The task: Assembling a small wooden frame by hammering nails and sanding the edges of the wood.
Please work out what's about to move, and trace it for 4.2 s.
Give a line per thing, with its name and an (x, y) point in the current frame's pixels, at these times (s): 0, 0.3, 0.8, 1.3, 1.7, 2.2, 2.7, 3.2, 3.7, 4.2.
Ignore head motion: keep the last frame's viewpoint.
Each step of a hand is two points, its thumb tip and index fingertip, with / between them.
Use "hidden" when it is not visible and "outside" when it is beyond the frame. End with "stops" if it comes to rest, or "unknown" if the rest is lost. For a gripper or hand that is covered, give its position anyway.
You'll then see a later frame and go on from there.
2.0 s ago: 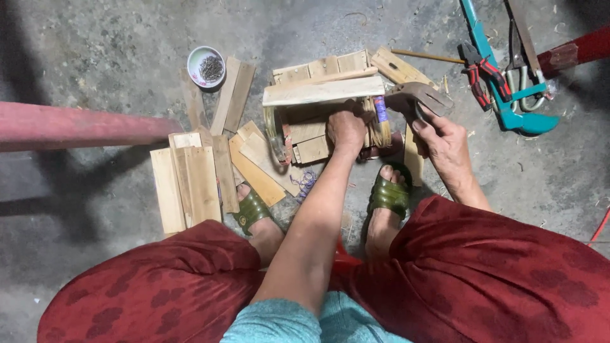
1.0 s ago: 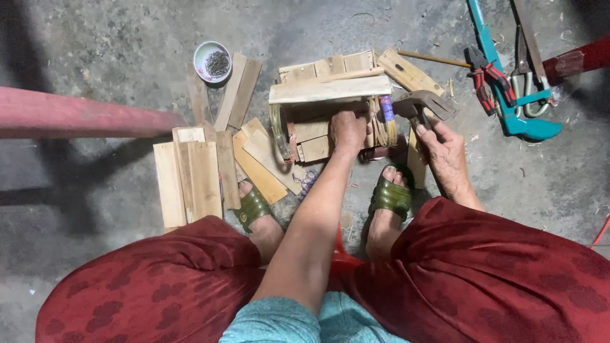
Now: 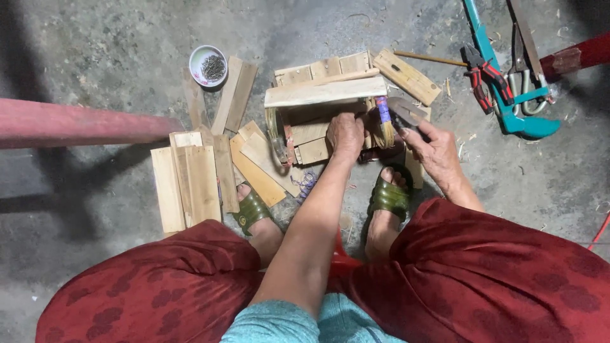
claw hammer: (412, 129) (413, 123) (426, 117) (415, 128) (461, 124) (450, 121) stops
wooden slat frame with hoops: (326, 114) (326, 114) (325, 115) (326, 115) (326, 113) (326, 112) (329, 100) (334, 102) (332, 108) (333, 113)
left hand: (356, 122)/(361, 133) (356, 122)/(359, 134) (355, 121)/(359, 131) (356, 120)/(361, 132) (356, 120)/(361, 132) (358, 123)/(360, 117) (274, 148)/(281, 151) (287, 128)/(288, 129) (289, 135)/(287, 133) (290, 135)/(289, 129)
right hand: (402, 128)/(405, 138) (404, 123)/(408, 134) (418, 124)/(420, 147) (405, 130)/(408, 140) (449, 108)/(460, 99) (366, 115)/(378, 94) (368, 117)/(376, 107) (378, 119)/(382, 88) (372, 126)/(377, 93) (376, 126)/(381, 87)

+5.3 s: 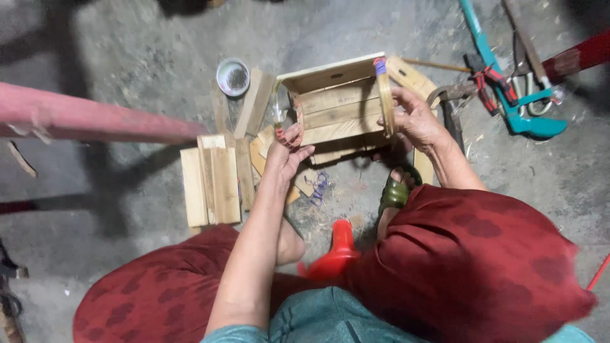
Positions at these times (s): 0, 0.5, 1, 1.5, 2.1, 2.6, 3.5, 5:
wooden slat frame with hoops: (335, 101) (345, 68) (320, 71) (284, 71) (317, 76) (331, 78) (324, 81) (332, 83)
left hand: (297, 127)/(296, 124) (280, 111)/(282, 94) (275, 80)/(272, 79) (248, 92)/(265, 119) (262, 101)/(268, 116) (270, 107)/(266, 116) (268, 115)/(263, 114) (303, 106)/(294, 95)
right hand: (379, 120)/(385, 91) (424, 98)/(437, 53) (404, 92)/(407, 54) (337, 4)/(352, 12) (356, 18)/(354, 15) (376, 17)/(372, 18) (373, 23)/(365, 25) (375, 12)/(365, 25)

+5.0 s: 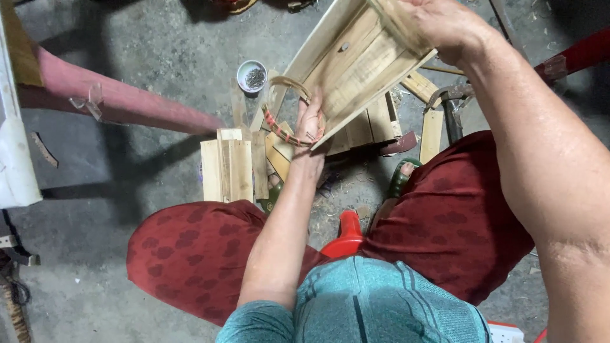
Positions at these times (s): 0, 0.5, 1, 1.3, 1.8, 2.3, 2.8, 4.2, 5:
wooden slat frame with hoops: (348, 71) (259, 79) (271, 97) (276, 104) (279, 115) (277, 101) (324, 77) (355, 85) (355, 85)
wide smooth wooden slat: (241, 171) (241, 171) (241, 171) (241, 171) (241, 171) (241, 171) hidden (240, 168) (269, 86)
left hand: (320, 92)/(310, 86) (229, 126)/(227, 126) (255, 134)/(257, 137) (270, 142)/(267, 147) (278, 158)/(278, 154) (273, 145)/(257, 138) (272, 74)/(272, 64) (247, 178)/(228, 163) (271, 101)/(257, 89)
right hand: (392, 6)/(381, 20) (420, 2)/(417, 4) (396, 7)/(412, 12) (400, 22)/(425, 33) (396, 24)/(419, 30) (389, 35)/(408, 35) (389, 29)/(408, 36) (383, 33)/(385, 26) (350, 42)/(349, 18)

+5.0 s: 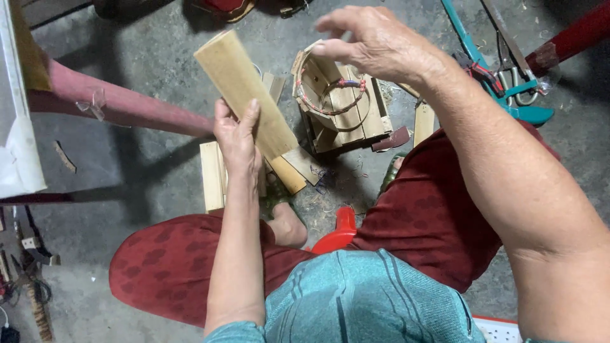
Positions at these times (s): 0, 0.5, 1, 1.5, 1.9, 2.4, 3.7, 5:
wide smooth wooden slat: (248, 93) (313, 131) (341, 80) (356, 51) stops
narrow saw-marked wooden slat: (238, 103) (259, 110) (277, 116) (287, 119) (289, 118) (288, 118) (285, 110) (381, 67)
left hand: (255, 107)/(242, 97) (294, 116)/(325, 107) (288, 102)/(279, 91) (302, 108)/(296, 95) (304, 107)/(301, 95) (303, 107)/(299, 96) (287, 91)/(288, 85) (329, 114)/(303, 76)
right hand: (319, 50)/(320, 27) (306, 96)/(286, 57) unknown

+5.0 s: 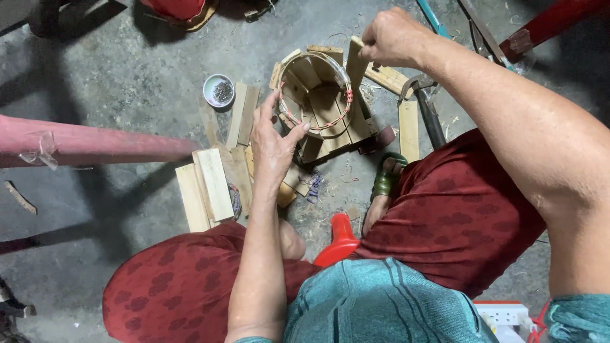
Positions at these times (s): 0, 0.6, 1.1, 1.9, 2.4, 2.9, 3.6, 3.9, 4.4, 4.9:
wooden slat frame with hoops: (313, 95) (314, 95) (315, 94) (313, 92) (310, 94) (315, 95) (316, 98) (312, 96) (309, 96) (285, 76)
wide smooth wooden slat: (325, 59) (325, 59) (325, 59) (321, 54) (325, 52) outside (416, 52) stops
narrow saw-marked wooden slat: (356, 69) (358, 85) (357, 77) (352, 76) (350, 69) (375, 70) (399, 71) (403, 64) stops
left hand: (311, 127)/(278, 89) (314, 127)/(280, 91) (281, 120)/(249, 98) (320, 132)/(264, 91) (319, 130)/(269, 92) (288, 97)/(254, 84) (297, 81)/(290, 47) (288, 80)/(289, 49) (279, 84)/(285, 61) (246, 68)/(253, 47)
right hand: (367, 51)/(370, 54) (359, 84)/(358, 60) (365, 76)/(336, 35) (344, 57)/(321, 38) (346, 42)/(338, 45) outside (433, 74)/(435, 76) (443, 90)/(453, 81) (401, 136)/(400, 130) (423, 123)/(423, 116)

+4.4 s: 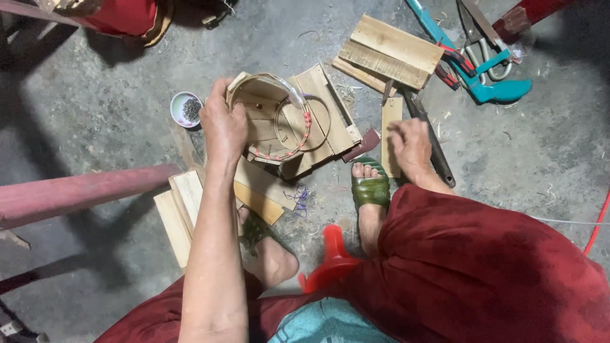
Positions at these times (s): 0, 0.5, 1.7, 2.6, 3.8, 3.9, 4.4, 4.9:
wooden slat frame with hoops: (272, 118) (240, 101) (231, 34) stops
wide smooth wooden slat: (397, 43) (397, 43) (406, 29) (307, 114) (322, 108) (322, 106) (313, 110) (310, 121)
left hand: (238, 107)/(239, 82) (197, 97)/(199, 74) (188, 47)/(139, 23) (296, 137)/(272, 119) (301, 136)/(296, 132) (304, 139)/(296, 130) (299, 140)/(287, 128) (287, 137)/(282, 135)
right hand: (392, 133)/(390, 126) (415, 116)/(414, 110) (441, 54)/(439, 53) (376, 134)/(381, 126) (411, 139)/(425, 129) (405, 136)/(418, 119) (372, 150)/(373, 131) (371, 142)/(377, 141)

